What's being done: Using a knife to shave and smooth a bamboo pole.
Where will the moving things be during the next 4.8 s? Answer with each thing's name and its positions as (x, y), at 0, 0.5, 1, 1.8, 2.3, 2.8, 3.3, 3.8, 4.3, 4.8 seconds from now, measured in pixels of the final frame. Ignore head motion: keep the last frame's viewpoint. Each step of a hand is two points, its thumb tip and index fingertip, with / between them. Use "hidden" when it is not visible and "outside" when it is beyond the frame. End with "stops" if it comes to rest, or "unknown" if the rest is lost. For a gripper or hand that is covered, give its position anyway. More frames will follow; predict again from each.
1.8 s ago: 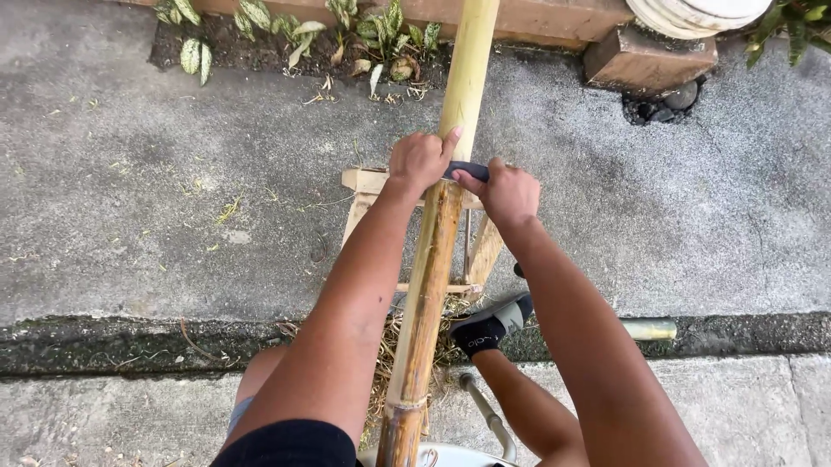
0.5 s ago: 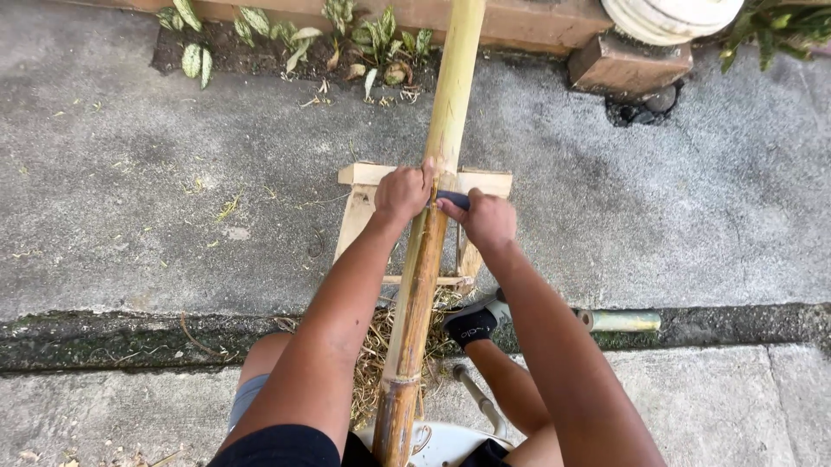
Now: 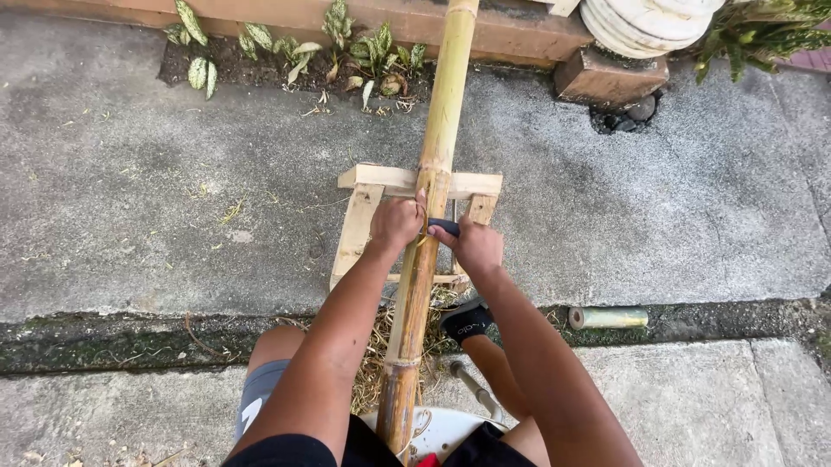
dark-bladed knife: (444, 227) (442, 259) (439, 305) (435, 349) (434, 346) (428, 347) (446, 269) (451, 165) (452, 163) (452, 182)
left hand: (423, 197)/(415, 223) (418, 225)/(411, 253) (413, 271)/(405, 301) (408, 314)/(401, 345) (409, 313)/(401, 344) (407, 316)/(396, 348) (427, 234)/(418, 266) (438, 136)/(424, 167) (431, 135)/(423, 162) (430, 153)/(423, 181)
right hand: (430, 234)/(462, 237) (429, 264)/(460, 265) (425, 312)/(457, 311) (423, 356)/(454, 356) (422, 354)/(454, 355) (416, 363)/(448, 363) (436, 278)/(467, 284) (440, 170)/(475, 179) (442, 168)/(474, 170) (440, 189)/(474, 190)

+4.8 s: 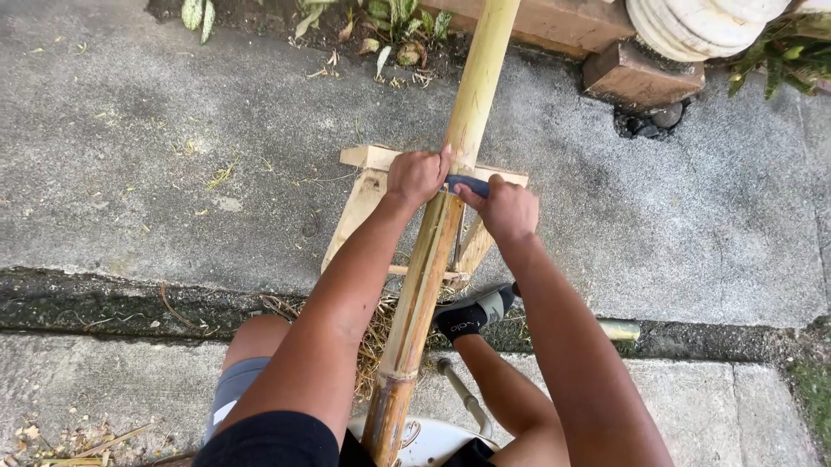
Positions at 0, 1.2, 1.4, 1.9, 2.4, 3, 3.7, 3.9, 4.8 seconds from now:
dark-bladed knife: (469, 184) (456, 257) (450, 285) (427, 354) (448, 295) (461, 210) (462, 244) (462, 257) (444, 333)
left hand: (449, 148)/(436, 177) (435, 219)/(421, 248) (425, 249)/(411, 280) (409, 318)/(398, 342) (430, 255)/(419, 275) (442, 178)/(430, 200) (440, 210)/(431, 236) (440, 222)/(429, 250) (424, 301)/(413, 327)
right hand: (456, 191)/(491, 197) (441, 266)/(476, 269) (434, 295)/(468, 294) (417, 364)/(451, 364) (438, 300)/(471, 309) (450, 214)/(487, 222) (448, 250)/(486, 256) (448, 264)/(484, 270) (431, 345)/(469, 351)

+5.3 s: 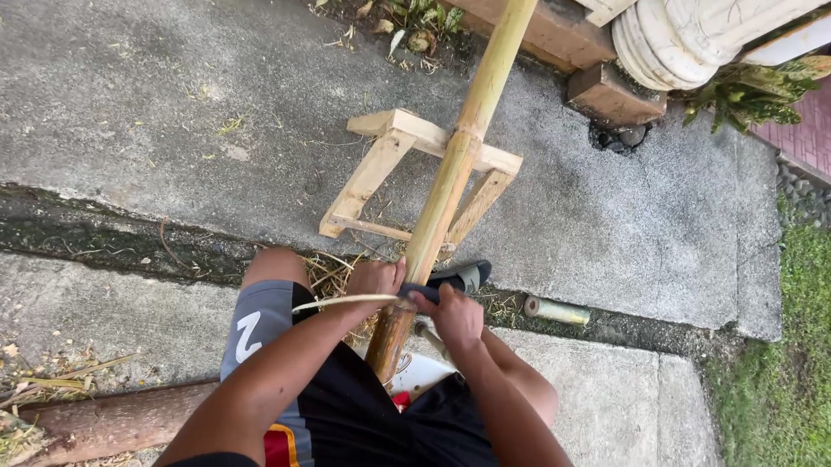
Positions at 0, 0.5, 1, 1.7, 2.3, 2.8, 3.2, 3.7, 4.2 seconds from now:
dark-bladed knife: (421, 293) (433, 272) (428, 283) (422, 280) (418, 307) (440, 240) (431, 260) (434, 247) (421, 270)
left hand: (405, 261)/(394, 287) (420, 238)/(407, 256) (414, 252)/(401, 271) (413, 251)/(398, 271) (403, 275)/(389, 299) (424, 205)/(414, 227) (415, 229)/(406, 250) (416, 216)/(407, 241) (403, 241)/(395, 264)
right hand: (410, 297)/(442, 304) (424, 271)/(453, 282) (418, 287)/(448, 293) (415, 290)/(446, 301) (410, 315)/(440, 323) (431, 245)/(460, 258) (422, 269)/(452, 272) (423, 254)/(454, 258) (413, 274)/(442, 281)

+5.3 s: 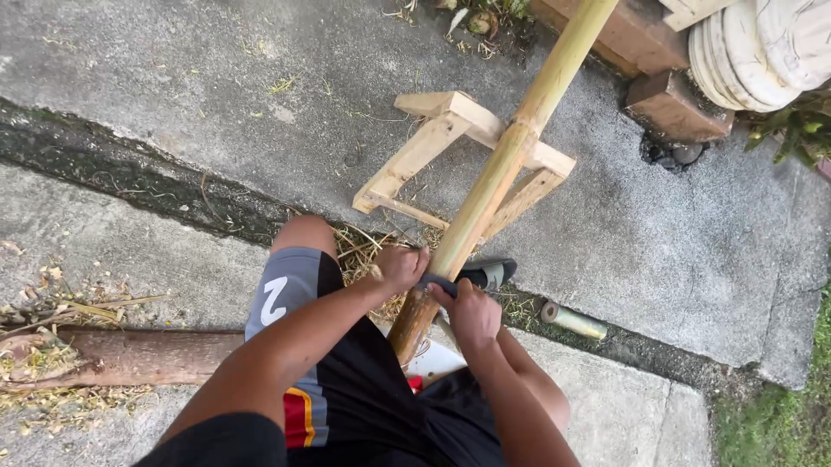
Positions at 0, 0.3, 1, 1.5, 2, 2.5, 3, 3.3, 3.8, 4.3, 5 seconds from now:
dark-bladed knife: (439, 283) (435, 284) (431, 281) (443, 287) (505, 195) (533, 135) (530, 134) (528, 134) (526, 134) (528, 127) (527, 123)
left hand: (429, 249)/(414, 272) (424, 249)/(412, 268) (421, 249)/(406, 271) (437, 246)/(418, 269) (517, 164)/(475, 178) (547, 89)/(507, 111) (532, 90)/(503, 113) (530, 91)/(500, 115) (528, 92)/(500, 113) (523, 88)/(498, 115) (521, 85)/(496, 114)
right hand: (431, 284)/(460, 294) (425, 287)/(457, 297) (425, 280)/(456, 292) (434, 293)/(462, 312) (497, 188)/(509, 215) (529, 125)/(539, 154) (525, 125)/(537, 153) (523, 126)/(536, 154) (523, 126)/(536, 154) (525, 121)/(549, 145) (525, 115)/(547, 142)

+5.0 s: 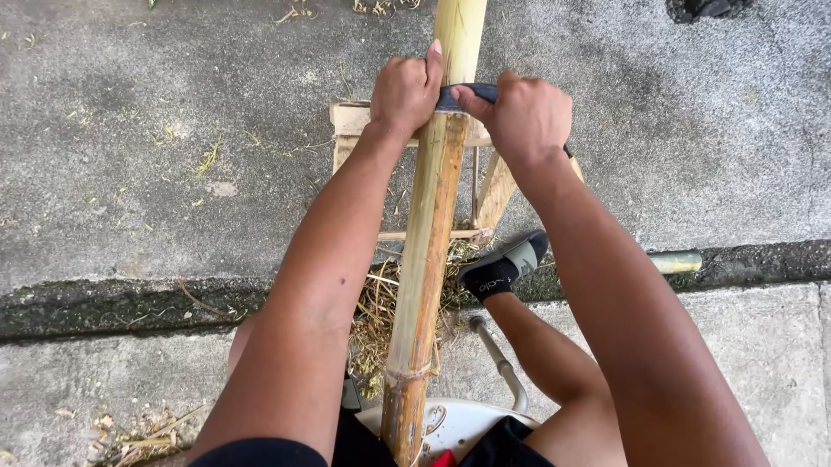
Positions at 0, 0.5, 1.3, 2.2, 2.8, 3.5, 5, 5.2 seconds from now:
dark-bladed knife: (469, 96) (468, 96) (464, 120) (447, 245) (449, 181) (441, 177) (424, 282) (444, 184)
left hand: (438, 49)/(430, 97) (437, 56)/(433, 102) (422, 71)/(426, 110) (405, 205)/(405, 232) (412, 139)/(409, 169) (403, 137)/(406, 162) (389, 238)/(388, 265) (407, 137)/(409, 173)
right hand: (451, 99)/(505, 109) (452, 97)/(503, 118) (448, 124)/(498, 135) (435, 250)/(477, 262) (433, 185)/(484, 193) (425, 180)/(478, 188) (417, 284)/(456, 296) (433, 186)/(476, 201)

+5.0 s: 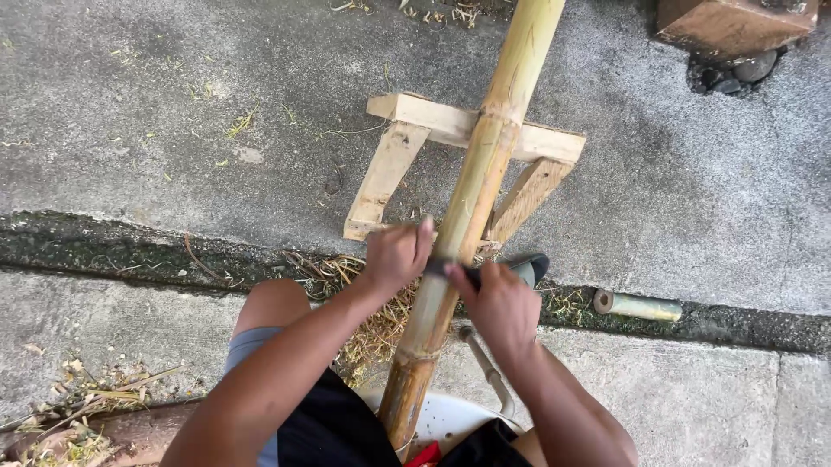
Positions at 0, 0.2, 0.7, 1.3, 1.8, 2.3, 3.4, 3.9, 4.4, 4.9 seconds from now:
dark-bladed knife: (454, 271) (488, 184) (487, 209) (448, 306) (433, 335) (480, 266) (528, 115) stops
left hand: (430, 224)/(420, 252) (464, 135)/(455, 170) (463, 168)/(452, 199) (424, 264)/(416, 288) (409, 296)/(395, 324) (469, 223)/(451, 245) (513, 67)/(490, 103) (518, 70)/(489, 101) (520, 85)/(487, 116) (525, 74)/(491, 102)
right hand: (449, 272)/(481, 290) (480, 183)/(515, 205) (473, 212)/(515, 225) (440, 309)/(478, 327) (422, 337)/(460, 350) (465, 270)/(498, 286) (513, 115)/(547, 135) (513, 116)/(546, 137) (511, 129)/(540, 148) (512, 118)/(547, 137)

